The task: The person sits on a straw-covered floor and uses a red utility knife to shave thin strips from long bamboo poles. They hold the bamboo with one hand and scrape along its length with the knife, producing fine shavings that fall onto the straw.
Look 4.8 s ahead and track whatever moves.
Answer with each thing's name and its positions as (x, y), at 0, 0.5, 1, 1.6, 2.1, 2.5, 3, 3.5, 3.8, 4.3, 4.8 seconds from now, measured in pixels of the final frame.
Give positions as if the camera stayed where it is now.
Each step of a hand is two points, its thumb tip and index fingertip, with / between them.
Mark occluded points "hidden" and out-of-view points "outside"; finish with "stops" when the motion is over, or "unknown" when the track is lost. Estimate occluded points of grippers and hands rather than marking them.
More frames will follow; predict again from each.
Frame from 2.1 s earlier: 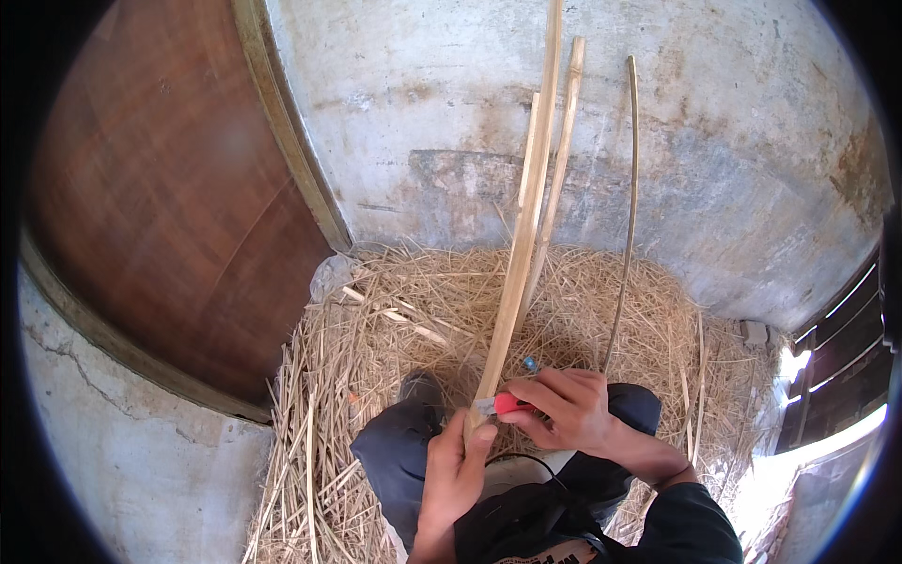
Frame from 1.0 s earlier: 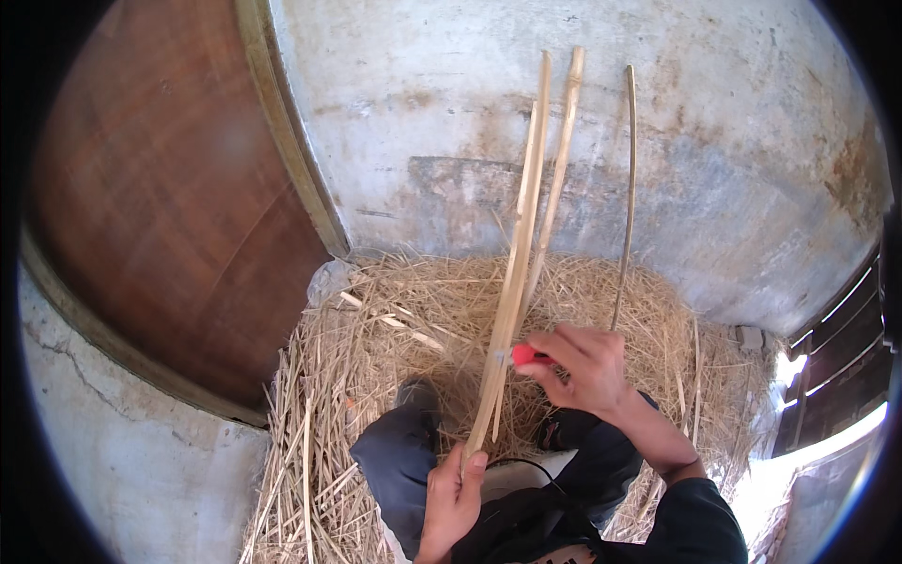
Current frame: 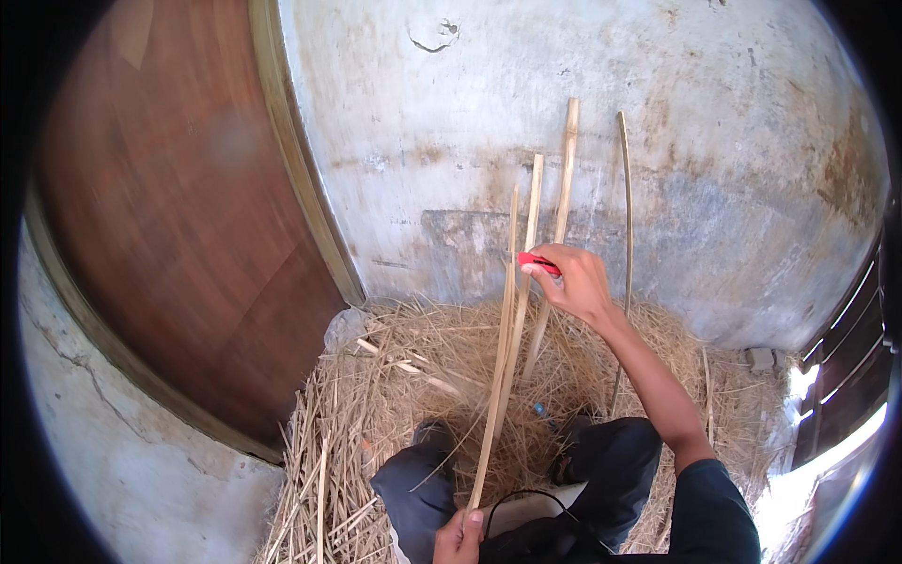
wide flat bamboo strip: (502, 352) (524, 387) (526, 324) (571, 303) (571, 303) (579, 301) (562, 288) (564, 290) (556, 291) (556, 294) (566, 301)
red utility knife: (538, 262) (589, 185) (593, 286) (599, 342) (600, 340) (607, 333) (565, 423) (544, 432) (540, 431) (542, 430) (595, 394)
left hand: (474, 511)/(485, 524) (479, 534)/(488, 548) (483, 487)/(481, 499) (523, 455)/(500, 445) (531, 438)/(512, 420) (526, 454)/(509, 441) (524, 452)/(509, 438) (533, 452)/(511, 436) (524, 445)/(509, 434) (521, 444)/(512, 439) (517, 463)/(510, 459)
right hand: (525, 269)/(532, 258) (576, 186)/(583, 191) (579, 267)/(562, 275) (558, 353)/(561, 337) (561, 348)/(563, 328) (575, 334)/(574, 314) (542, 442)/(550, 406) (531, 445)/(540, 414) (530, 441)/(539, 414) (530, 436)/(541, 415) (575, 403)/(584, 382)

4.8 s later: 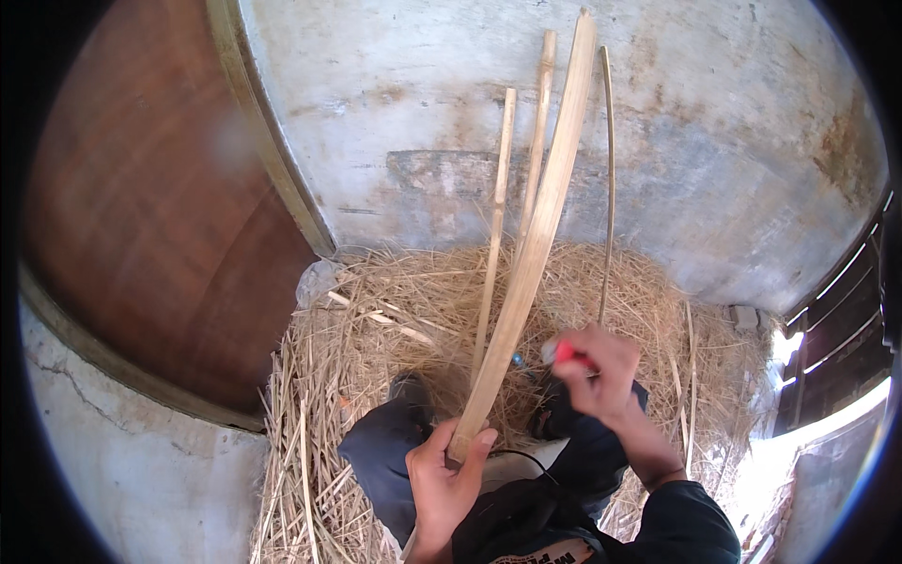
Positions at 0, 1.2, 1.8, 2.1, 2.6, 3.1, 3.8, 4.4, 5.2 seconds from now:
wide flat bamboo strip: (538, 245) (544, 244) (542, 244) (539, 243) (534, 258) (519, 264) (517, 315) (469, 302) (573, 262)
red utility knife: (572, 354) (515, 410) (517, 407) (516, 405) (532, 366) (526, 348) (578, 195) (595, 154) (594, 309)
left hand: (486, 430)/(480, 424) (501, 427)/(494, 412) (494, 431)/(495, 425) (488, 438)/(490, 436) (483, 451)/(485, 451) (478, 454)/(476, 453) (472, 486)/(477, 492) (441, 468)/(441, 469) (498, 430)/(496, 428)
right hand: (549, 364)/(559, 340) (499, 419)/(510, 389) (502, 415)/(517, 387) (502, 411)/(517, 383) (514, 380)/(528, 355) (512, 357)/(524, 332) (560, 195)/(565, 190) (578, 154)/(587, 153) (551, 321)/(535, 302)

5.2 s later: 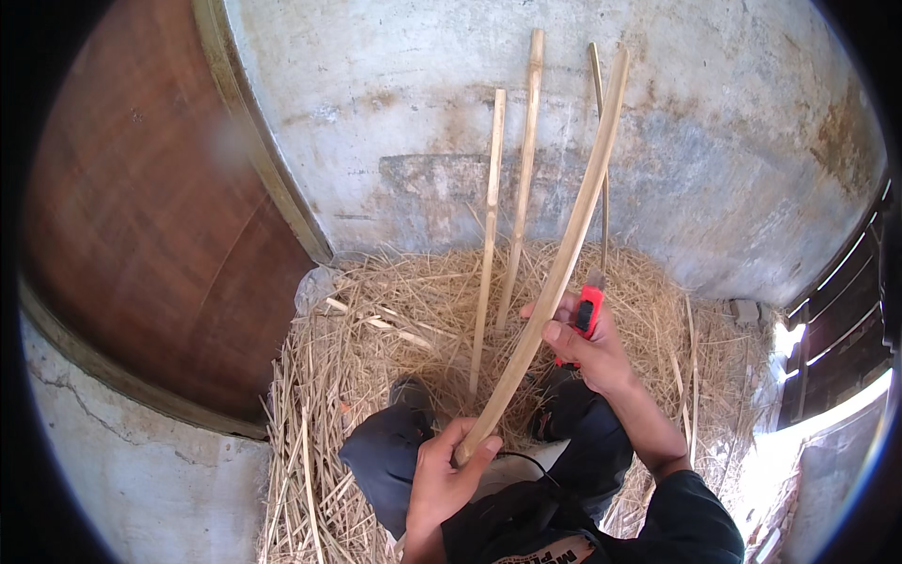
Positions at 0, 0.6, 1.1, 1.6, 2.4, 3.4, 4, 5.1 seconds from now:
wide flat bamboo strip: (564, 265) (532, 247) (532, 244) (527, 245) (543, 247) (540, 246) (529, 250) (488, 316)
red utility knife: (586, 313) (520, 406) (505, 425) (503, 425) (543, 398) (508, 427) (510, 413) (535, 240)
left hand: (492, 436)/(491, 434) (491, 429)/(481, 409) (502, 432)/(480, 405) (502, 430)/(482, 406) (501, 439)/(481, 417) (494, 432)/(483, 415) (482, 440)/(471, 426) (455, 488)/(455, 478)
right hand: (543, 327)/(526, 307) (504, 425)/(516, 389) (497, 440)/(503, 407) (496, 440)/(502, 405) (523, 406)/(535, 380) (490, 439)/(508, 410) (497, 419)/(513, 394) (519, 241)/(523, 227)

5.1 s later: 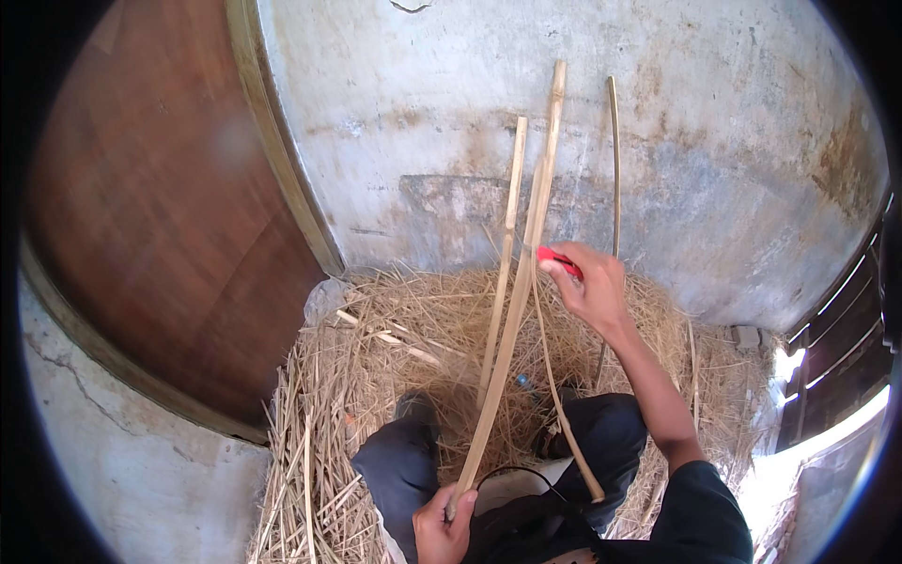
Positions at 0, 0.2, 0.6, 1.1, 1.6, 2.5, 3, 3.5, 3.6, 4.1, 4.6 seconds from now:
wide flat bamboo strip: (509, 331) (496, 344) (457, 343) (525, 296) (537, 281) (536, 269) (524, 275) (500, 286) (494, 283) (474, 327) (412, 370)
red utility knife: (557, 261) (552, 202) (560, 194) (559, 327) (568, 326) (526, 407) (519, 404) (516, 366) (512, 362) (517, 248) (554, 191)
left hand: (470, 494)/(469, 486) (462, 509)/(460, 502) (431, 505)/(442, 505) (474, 469)/(461, 467) (491, 434)/(481, 427) (498, 436)/(487, 417) (485, 446)/(483, 432) (472, 458)/(475, 449) (468, 455)/(472, 449) (454, 487)/(461, 476) (416, 509)/(424, 505)
right hand: (543, 261)/(546, 249) (540, 195)/(541, 195) (541, 194)/(552, 198) (519, 342)/(513, 331) (525, 341)/(520, 331) (513, 423)/(523, 392) (507, 414)/(521, 388) (506, 378)/(516, 354) (504, 373)/(513, 350) (503, 254)/(510, 242) (542, 188)/(552, 191)

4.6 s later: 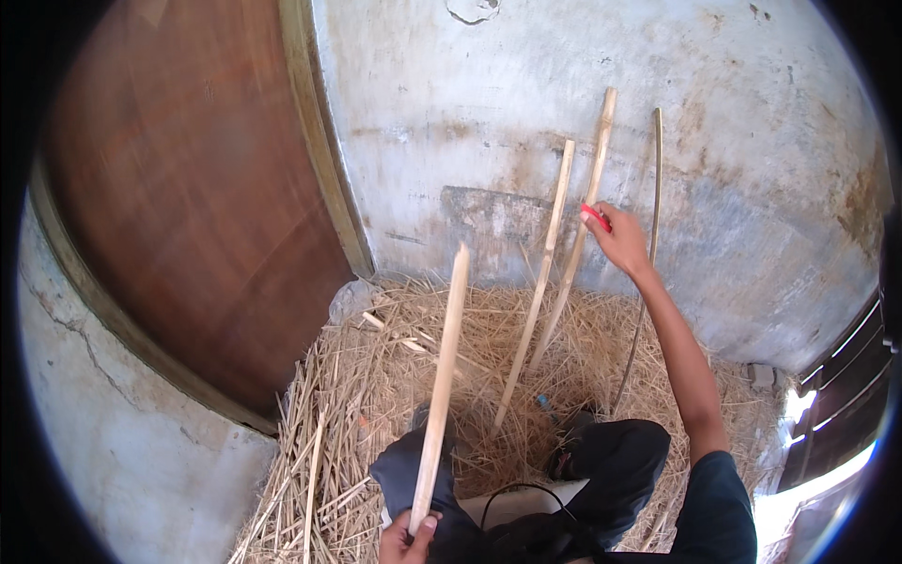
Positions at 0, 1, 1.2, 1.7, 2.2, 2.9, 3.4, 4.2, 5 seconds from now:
wide flat bamboo strip: (444, 381) (593, 303) (578, 293) (558, 275) (560, 276) (548, 289) (535, 311) (493, 398) (565, 297)
red utility knife: (596, 217) (618, 343) (608, 341) (551, 413) (547, 412) (538, 415) (550, 369) (615, 203) (580, 405)
left hand: (433, 518)/(440, 514) (519, 453)/(541, 451) (513, 447)/(533, 454) (516, 434)/(512, 446) (519, 431)/(509, 440) (507, 443)/(495, 453) (492, 466)/(480, 477) (453, 525)/(445, 527) (512, 444)/(504, 441)
right hand: (586, 214)/(593, 217) (579, 354)/(570, 343) (592, 350)/(588, 335) (538, 430)/(549, 397) (536, 426)/(548, 396) (529, 426)/(544, 399) (539, 379)/(552, 360) (608, 193)/(609, 203) (542, 431)/(545, 396)

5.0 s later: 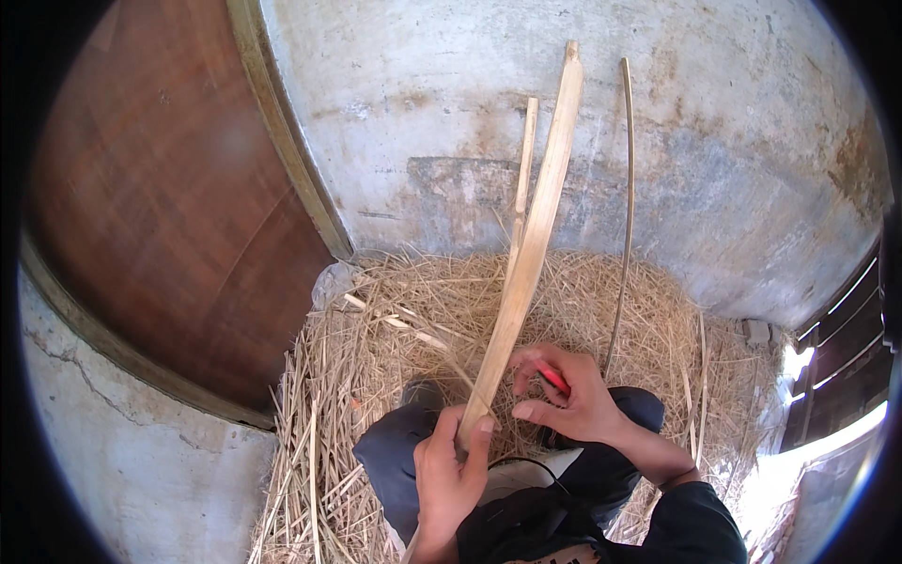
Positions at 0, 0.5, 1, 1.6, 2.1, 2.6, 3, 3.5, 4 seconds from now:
wide flat bamboo strip: (530, 262) (569, 246) (532, 241) (549, 244) (547, 244) (540, 254) (529, 259) (525, 280) (521, 304)
red utility knife: (552, 378) (558, 381) (593, 353) (532, 393) (529, 394) (528, 390) (519, 389) (522, 386) (537, 351)
left hand: (485, 422)/(477, 419) (501, 409)/(492, 405) (486, 406)/(479, 411) (499, 417)/(486, 421) (500, 420)/(483, 420) (495, 424)/(480, 424) (484, 432)/(470, 435) (479, 449)/(466, 451) (468, 475)/(463, 468)
right hand: (513, 407)/(514, 369) (517, 408)/(515, 400) (560, 360)/(555, 341) (518, 409)/(533, 375) (517, 408)/(532, 377) (517, 402)/(530, 372) (508, 399)/(521, 373) (509, 397)/(524, 372) (525, 362)/(538, 342)

